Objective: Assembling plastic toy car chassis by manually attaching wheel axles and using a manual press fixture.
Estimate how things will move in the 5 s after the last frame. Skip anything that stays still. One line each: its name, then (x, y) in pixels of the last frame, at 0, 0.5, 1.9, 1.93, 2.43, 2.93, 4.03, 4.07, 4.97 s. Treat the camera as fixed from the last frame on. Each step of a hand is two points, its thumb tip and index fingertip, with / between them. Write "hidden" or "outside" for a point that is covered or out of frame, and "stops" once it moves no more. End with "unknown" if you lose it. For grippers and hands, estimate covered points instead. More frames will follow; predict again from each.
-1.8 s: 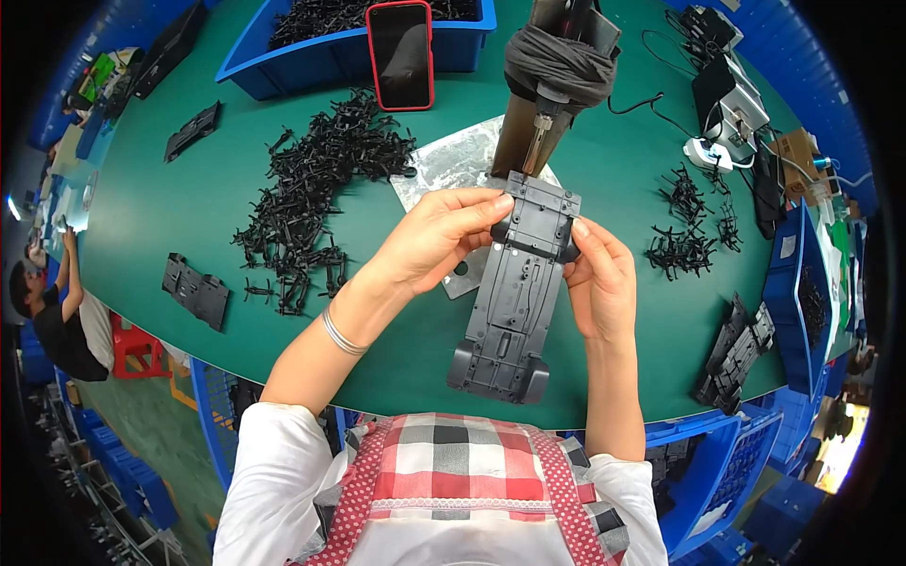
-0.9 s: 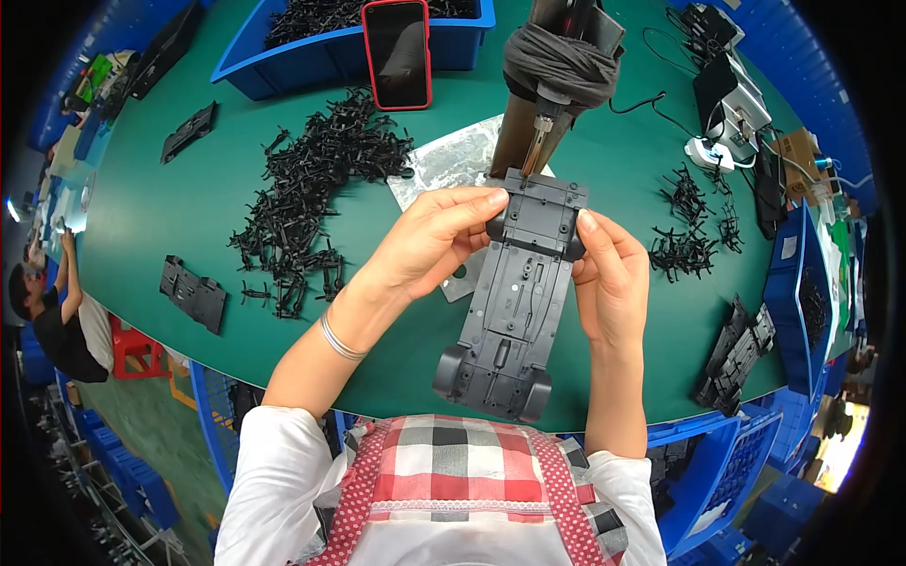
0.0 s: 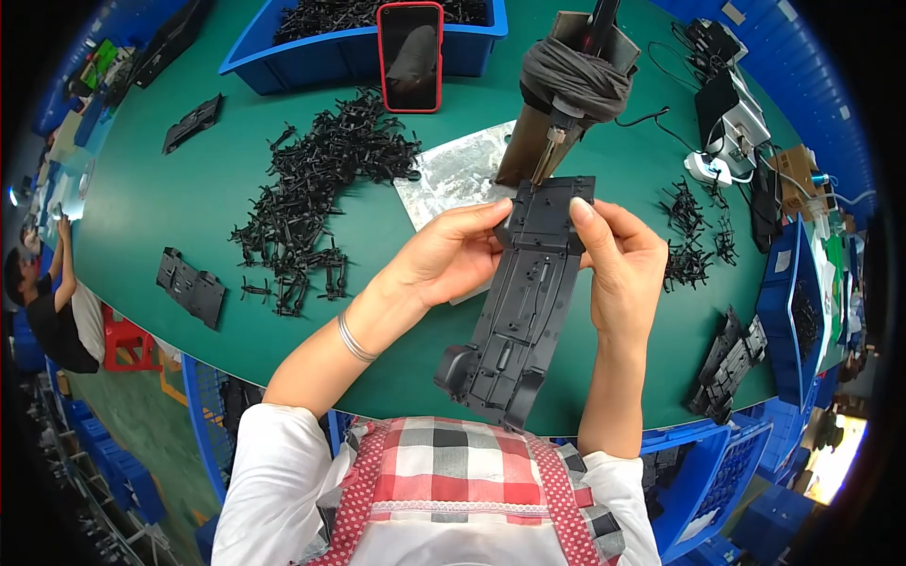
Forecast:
black toy car chassis: (527, 300) (496, 300) (507, 294) (509, 294) (521, 294) (513, 336) (189, 293) (190, 293) hidden
left hand: (505, 201)/(533, 208) (476, 220)/(497, 224) (490, 194)/(493, 202) (492, 193)/(494, 201) (517, 175)/(507, 192) (450, 252)/(460, 245) (181, 279)/(157, 285) (179, 279)/(157, 284) (428, 166)/(429, 159)
right hand: (579, 209)/(573, 201) (550, 247)/(536, 228) (561, 222)/(527, 202) (562, 222)/(528, 202) (566, 223)/(531, 206) (569, 276)/(545, 261) (594, 321)/(582, 304) (578, 322)/(566, 306) (635, 380)/(639, 368)

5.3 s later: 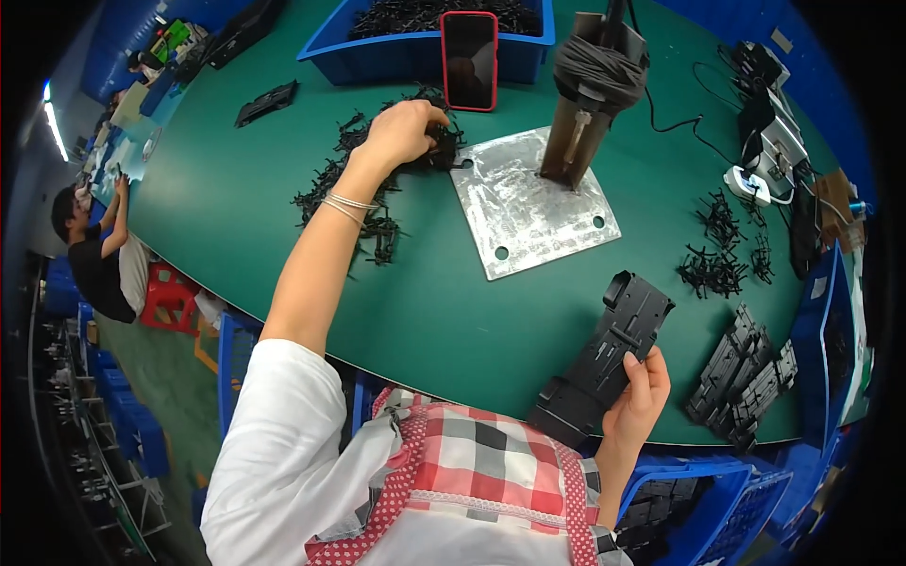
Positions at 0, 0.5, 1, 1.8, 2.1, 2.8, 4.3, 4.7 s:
black toy car chassis: (606, 359) (552, 337) (539, 332) (532, 334) (528, 334) (520, 335) (514, 350) (515, 348)
small black wheel axle: hidden hidden hidden (377, 173) (445, 225) (538, 282) hidden hidden
left hand: (428, 141)/(440, 121) (349, 129)/(362, 114) (397, 254)/(376, 238) (362, 182)/(373, 176) (437, 238)/(435, 225) (520, 292)/(525, 271) (524, 325)/(534, 296) (523, 323)/(539, 291)
right hand: (632, 356)/(632, 340) (577, 331)/(575, 315) (561, 324)/(559, 308) (557, 325)/(553, 310) (551, 324)/(550, 310) (535, 324)/(533, 308) (526, 341)/(530, 342) (529, 336)/(563, 290)

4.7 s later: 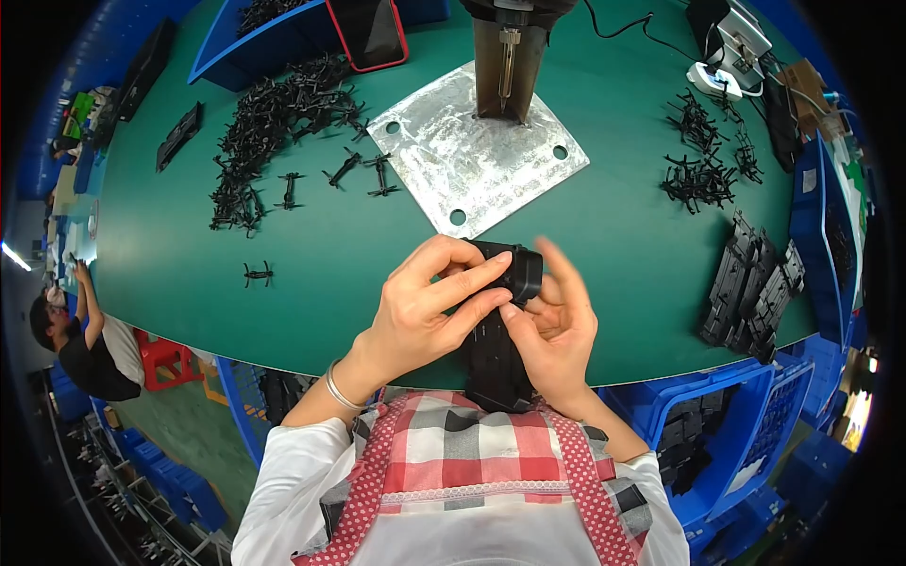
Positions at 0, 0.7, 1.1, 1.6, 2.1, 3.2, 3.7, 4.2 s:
left hand: (500, 297)/(508, 258) (496, 298)/(507, 256) (461, 275)/(466, 243) (467, 286)/(474, 254) (467, 276)/(479, 242) (468, 283)/(479, 248) (466, 285)/(481, 250) (457, 288)/(471, 253)
right hand: (511, 308)/(536, 245) (509, 311)/(537, 248) (514, 285)/(541, 243) (511, 287)/(538, 246) (517, 283)/(542, 244) (511, 294)/(540, 254) stops

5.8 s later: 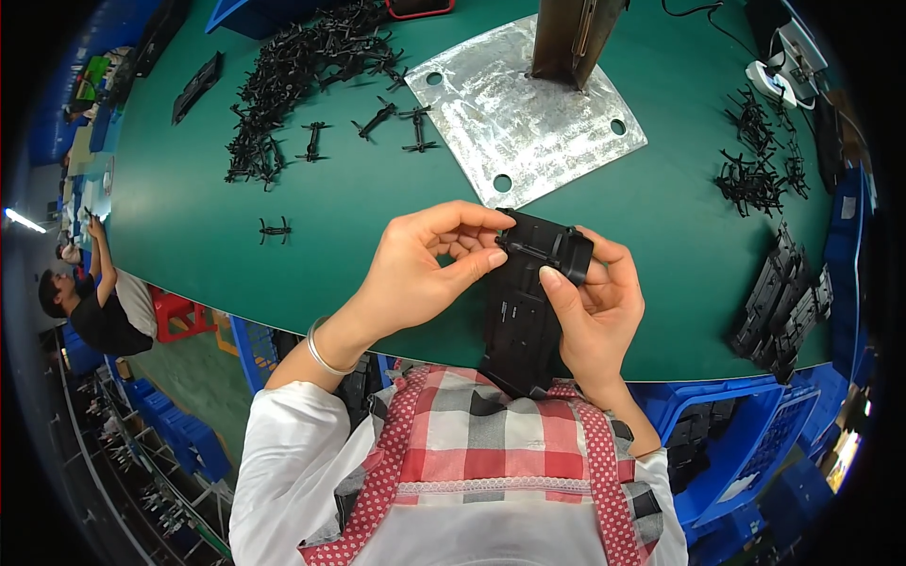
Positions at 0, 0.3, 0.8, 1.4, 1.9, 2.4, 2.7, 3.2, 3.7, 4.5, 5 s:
black toy car chassis: (527, 306) (527, 306) (527, 306) (528, 303) (526, 305) (526, 305) (530, 293) (537, 268) (533, 235) (564, 213) (569, 212)
left hand: (499, 257)/(511, 221) (500, 260)/(505, 234) (497, 252)/(476, 245) (499, 248)/(471, 249) (498, 248)/(470, 246) (500, 257)/(512, 225) (498, 262)/(509, 231) (577, 230)/(563, 165) (507, 138)/(541, 149) (531, 77)/(578, 95) (529, 68)/(579, 87)

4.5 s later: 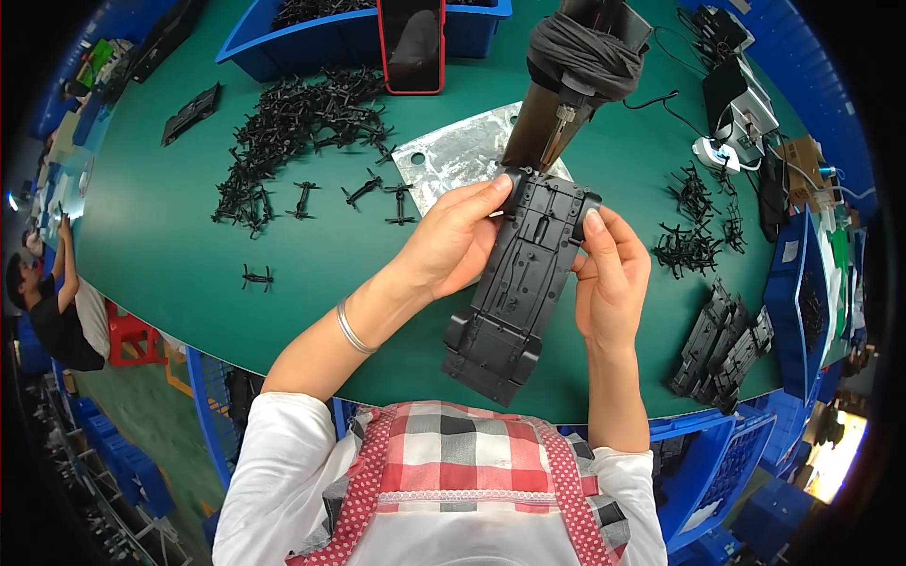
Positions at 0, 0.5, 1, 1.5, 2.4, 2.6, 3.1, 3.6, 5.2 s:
black toy car chassis: (521, 286) (525, 286) (536, 289) (543, 291) (537, 291) (531, 291) (500, 282) (499, 282) (530, 288)
left hand: (506, 175)/(540, 190) (505, 168)/(541, 184) (513, 169)/(547, 184) (535, 184)/(543, 192) (525, 183)/(542, 200) (506, 186)/(532, 202) (470, 175)/(501, 193) (463, 169)/(495, 188) (532, 163)/(521, 171)
right hand: (594, 214)/(576, 202) (603, 214)/(580, 204) (613, 208)/(584, 201) (603, 209)/(577, 204) (604, 210)/(577, 204) (597, 212)/(572, 207) (571, 199)/(546, 196) (570, 191)/(540, 188) (572, 197)/(540, 186)

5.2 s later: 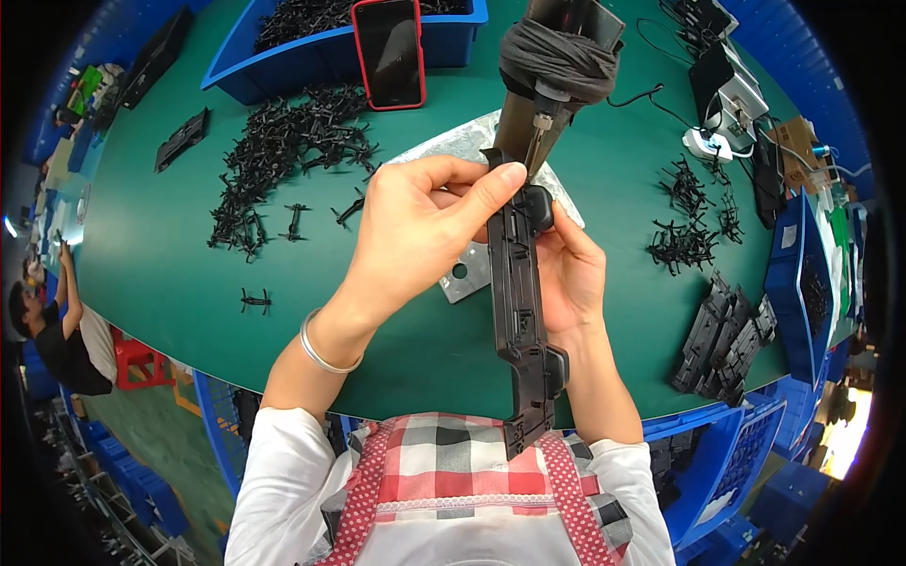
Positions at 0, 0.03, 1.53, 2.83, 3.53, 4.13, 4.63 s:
black toy car chassis: (520, 300) (520, 300) (479, 258) (506, 259) (500, 262) (509, 265) (510, 263)
left hand: (511, 176)/(502, 183) (512, 175)/(503, 183) (455, 156)/(468, 168) (469, 137)/(478, 158) (464, 144)/(476, 160) (473, 135)/(480, 159) (484, 115)/(458, 154)
right hand: (558, 203)/(525, 195) (557, 203)/(523, 195) (548, 177)/(527, 176) stops

